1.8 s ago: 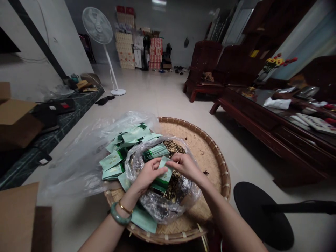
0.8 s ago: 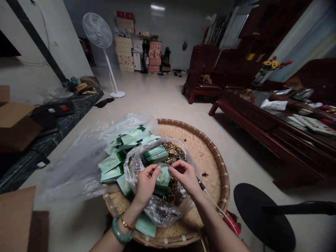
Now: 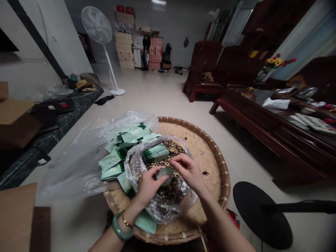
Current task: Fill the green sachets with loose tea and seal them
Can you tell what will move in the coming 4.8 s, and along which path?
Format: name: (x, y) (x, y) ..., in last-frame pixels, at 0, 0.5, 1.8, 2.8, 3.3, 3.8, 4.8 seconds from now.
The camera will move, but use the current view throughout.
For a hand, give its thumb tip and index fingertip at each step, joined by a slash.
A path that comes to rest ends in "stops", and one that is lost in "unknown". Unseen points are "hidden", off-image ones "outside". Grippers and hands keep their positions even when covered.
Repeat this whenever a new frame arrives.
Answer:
black handheld heat sealer: (199, 179) (199, 179) (191, 168) (189, 170) (180, 169) (180, 167) (188, 166)
left hand: (168, 176)/(166, 169) (167, 173)/(165, 174) (171, 178)/(170, 173) (174, 185)/(171, 181) (174, 181)/(171, 178) (168, 158)/(169, 157) (169, 167)/(167, 162)
right hand: (172, 161)/(171, 164) (167, 170)/(167, 172) (190, 177)/(185, 162) (183, 171)/(176, 166) (179, 173)/(173, 166) (178, 172)/(173, 165) (186, 171)/(185, 162)

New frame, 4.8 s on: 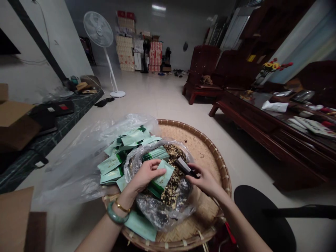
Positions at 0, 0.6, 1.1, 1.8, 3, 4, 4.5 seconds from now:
green tea sachet: (161, 178) (158, 186) (158, 188) (131, 137) stops
black handheld heat sealer: (189, 170) (195, 182) stops
left hand: (169, 171)/(167, 166) (167, 169)/(166, 167) (162, 165)/(164, 170) (135, 143)/(129, 135) (163, 167)/(159, 169) (161, 170)/(163, 166) (153, 167)/(155, 160)
right hand: (187, 175)/(185, 165) (163, 173)/(165, 178) (167, 173)/(165, 174) (182, 169)/(179, 164) (174, 161)/(171, 151) (169, 179)/(166, 174) (176, 171)/(164, 174)

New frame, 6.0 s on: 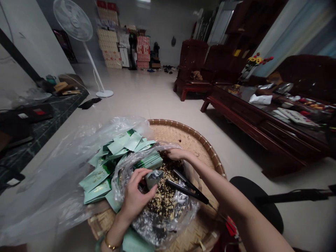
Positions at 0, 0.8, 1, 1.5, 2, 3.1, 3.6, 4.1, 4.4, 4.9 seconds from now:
green tea sachet: (153, 179) (153, 180) (152, 180) (153, 180) (155, 181) (152, 183) (150, 181) (147, 178) stops
left hand: (152, 184)/(152, 173) (153, 183)/(153, 174) (153, 184)/(153, 174) (153, 184)/(153, 174) (155, 185)/(154, 174) (153, 187)/(153, 172) (152, 184)/(150, 171) (149, 180)/(146, 169) stops
right hand: (168, 157)/(156, 148) (166, 169)/(158, 157) (167, 165)/(161, 156) (167, 160)/(164, 152) (171, 167)/(170, 159) (164, 184)/(151, 171) (167, 187)/(160, 186) (158, 215)/(146, 207) (157, 204)/(150, 194) (165, 184)/(162, 182)

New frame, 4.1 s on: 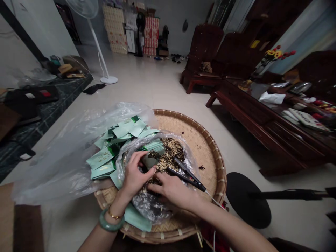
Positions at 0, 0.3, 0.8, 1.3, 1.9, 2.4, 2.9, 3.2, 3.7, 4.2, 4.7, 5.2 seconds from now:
green tea sachet: (150, 162) (149, 162) (149, 163) (151, 165) (152, 166) (149, 167) (149, 166) (154, 167) (152, 168) (153, 170) stops
left hand: (152, 164)/(149, 153) (151, 164)/(147, 153) (151, 165)/(148, 154) (152, 167)/(151, 155) (156, 169)/(151, 155) (155, 168)/(153, 154) (152, 169)/(154, 162) (156, 169)/(150, 165) (157, 172)/(155, 164) stops
right hand: (158, 194)/(147, 187) (157, 186)/(151, 176) (166, 168)/(163, 166) (159, 159)/(153, 150) (151, 171)/(150, 149) (153, 167)/(149, 164) (157, 166)/(152, 166) (164, 165)/(161, 166) (162, 166)/(155, 166) (163, 170)/(160, 172) (159, 171)/(155, 168) (157, 171)/(154, 171)

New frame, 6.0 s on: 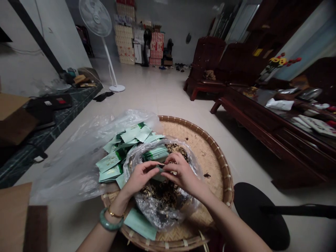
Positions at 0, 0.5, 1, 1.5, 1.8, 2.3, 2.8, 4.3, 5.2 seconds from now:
green tea sachet: (159, 174) (162, 175) (163, 180) (162, 179) (164, 176) (157, 174) (165, 179) (159, 183) (160, 180)
left hand: (160, 171)/(162, 165) (160, 168)/(160, 167) (169, 175)/(167, 173) (171, 181)/(169, 176) (169, 182)/(168, 177) (163, 174)/(162, 170) (160, 180)/(162, 164) (157, 179)/(162, 179) (156, 181)/(162, 180)
right hand: (162, 174)/(161, 174) (178, 160)/(171, 160) (165, 166)/(166, 166) (165, 168)/(165, 164) (170, 176)/(167, 172) (188, 159)/(182, 156) unknown

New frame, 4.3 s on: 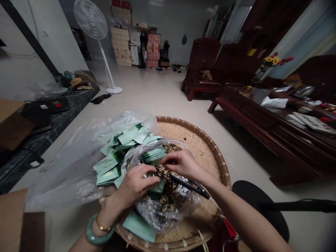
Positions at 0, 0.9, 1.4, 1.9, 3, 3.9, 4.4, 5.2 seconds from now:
green tea sachet: (156, 183) (158, 181) (156, 181) (161, 183) (159, 179) (163, 187) (163, 179) (163, 181)
black handheld heat sealer: (190, 185) (190, 185) hidden hidden (182, 176) (176, 170) (188, 169) (179, 168)
left hand: (155, 180)/(160, 180) (153, 182)/(159, 180) (155, 180)/(156, 174) (161, 170)/(159, 170) (169, 179)/(168, 174) (174, 194)/(172, 185) (172, 188)/(171, 182) (173, 188)/(172, 184)
right hand: (167, 166)/(159, 165) (168, 164)/(164, 158) (156, 183)/(161, 184) (160, 169)/(164, 172) (186, 182)/(183, 171) (176, 176)/(170, 170) (181, 169)/(176, 165) (179, 173)/(174, 167)

